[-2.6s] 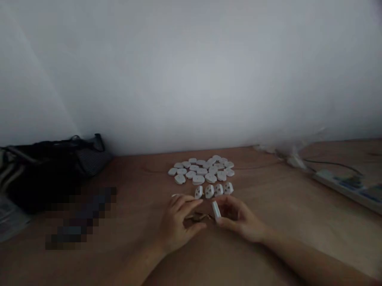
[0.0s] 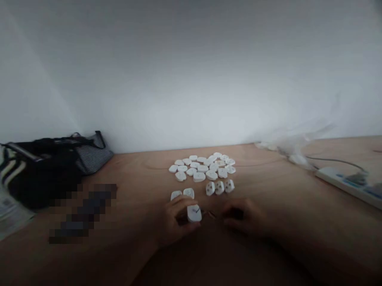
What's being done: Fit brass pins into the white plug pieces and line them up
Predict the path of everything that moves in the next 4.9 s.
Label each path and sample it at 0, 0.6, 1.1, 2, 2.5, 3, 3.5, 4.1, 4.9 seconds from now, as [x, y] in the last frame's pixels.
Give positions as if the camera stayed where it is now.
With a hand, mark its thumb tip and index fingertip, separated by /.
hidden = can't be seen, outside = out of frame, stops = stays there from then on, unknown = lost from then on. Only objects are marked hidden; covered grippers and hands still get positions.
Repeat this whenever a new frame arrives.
white plug piece: [194, 213] [193, 211] [195, 210] [216, 215] [219, 211] [200, 199] [199, 192] stops
white plug piece: [210, 188] [210, 188] [210, 188] [210, 188] [210, 188] [210, 188] [210, 188] [208, 186] [208, 212]
left hand: [197, 223]/[199, 207] [194, 219]/[195, 215] [196, 220]/[194, 196] [208, 214]/[208, 216] [205, 220]/[205, 203] [204, 209]/[203, 193] [202, 200]/[202, 187] [212, 196]/[215, 179] [211, 221]/[211, 208]
right hand: [227, 223]/[223, 218] [226, 224]/[223, 218] [223, 219]/[220, 214] [217, 217]/[213, 208] [220, 213]/[215, 204] [216, 218]/[212, 201] [223, 212]/[221, 200] [224, 211]/[222, 200] [223, 215]/[220, 202]

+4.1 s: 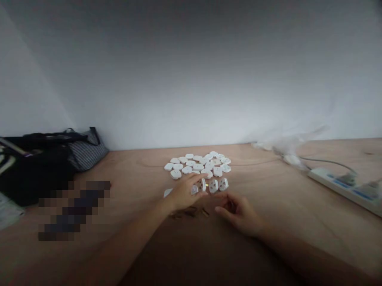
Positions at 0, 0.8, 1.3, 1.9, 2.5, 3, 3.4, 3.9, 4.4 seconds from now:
white plug piece: [202, 185] [201, 210] [202, 208] [205, 191] stops
white plug piece: [214, 186] [214, 186] [214, 186] [214, 186] [214, 186] [214, 186] [216, 202] [216, 204] [226, 201]
left hand: [206, 195]/[209, 178] [204, 219]/[204, 207] [203, 219]/[204, 195] [207, 201]/[209, 186] [198, 228]/[204, 207] [192, 237]/[201, 215] [199, 242]/[209, 217] [188, 230]/[198, 212] [187, 230]/[197, 213]
right hand: [217, 209]/[215, 199] [216, 214]/[213, 201] [214, 217]/[211, 209] [217, 210]/[217, 210] [217, 194]/[214, 179] [215, 192]/[213, 179] [220, 213]/[211, 195] [217, 215]/[212, 197] [227, 210]/[223, 200]

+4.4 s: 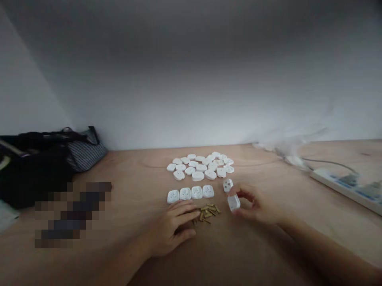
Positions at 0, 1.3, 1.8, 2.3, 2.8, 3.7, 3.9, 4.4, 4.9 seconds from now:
white plug piece: [173, 196] [173, 196] [173, 196] [173, 196] [173, 196] [171, 196] [171, 196] [189, 196] [206, 204]
white plug piece: [234, 203] [218, 190] stops
white plug piece: [228, 185] hidden [233, 203] [230, 207] [232, 201] [229, 191] [230, 190] [232, 187] [232, 187]
left hand: [194, 233]/[203, 214] [194, 230]/[202, 214] [194, 229]/[202, 213] [193, 229]/[202, 213] [193, 229]/[201, 214] [184, 206]/[187, 201] [176, 200]/[175, 190] [188, 204]/[187, 184] [208, 216]/[202, 192]

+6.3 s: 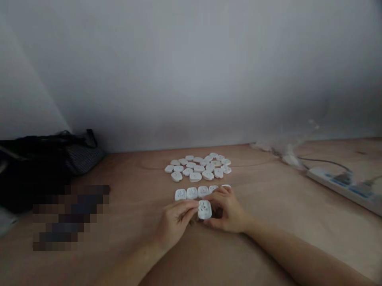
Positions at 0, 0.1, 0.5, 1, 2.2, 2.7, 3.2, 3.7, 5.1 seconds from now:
left hand: [197, 209]/[201, 207] [198, 209]/[201, 208] [201, 212]/[204, 213] [200, 219]/[205, 212] [200, 205]/[200, 204] [203, 208]/[204, 206] [203, 231]/[202, 200] [200, 219]/[199, 194] [203, 227]/[203, 206]
right hand: [207, 225]/[202, 203] [207, 224]/[203, 203] [206, 225]/[202, 202] [206, 226]/[203, 203] [207, 228]/[202, 205] [207, 230]/[201, 204] [206, 230]/[202, 204] [215, 217]/[217, 204] [214, 206]/[213, 208]

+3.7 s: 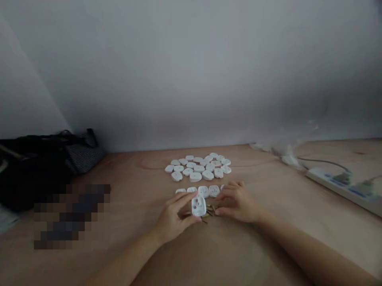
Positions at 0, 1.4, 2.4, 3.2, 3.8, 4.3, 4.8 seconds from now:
white plug piece: [199, 207] [200, 213] [201, 212] [170, 189] [181, 194] [192, 205] [170, 195]
left hand: [200, 218]/[199, 194] [203, 226]/[203, 205] [207, 225]/[205, 205] [172, 193]/[177, 182] [181, 200]/[186, 184] [192, 212]/[197, 192] [171, 205]/[175, 188]
right hand: [215, 216]/[217, 204] [214, 205]/[213, 208] [208, 213]/[206, 216] [216, 206]/[211, 200] [208, 209]/[202, 205] [206, 216]/[197, 209] [214, 208]/[209, 201]

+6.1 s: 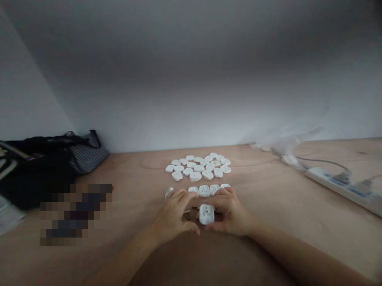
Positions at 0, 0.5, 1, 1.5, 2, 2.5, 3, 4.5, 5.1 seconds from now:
brass pin: hidden hidden hidden hidden hidden hidden [191, 210] [202, 210] [206, 210]
left hand: [201, 232]/[198, 201] [184, 205]/[185, 209] [199, 210]/[193, 217] [201, 214]/[199, 213] [204, 212]/[204, 209] [187, 220]/[195, 218] [189, 210]/[189, 215] [199, 212]/[205, 211] [202, 214]/[210, 207]

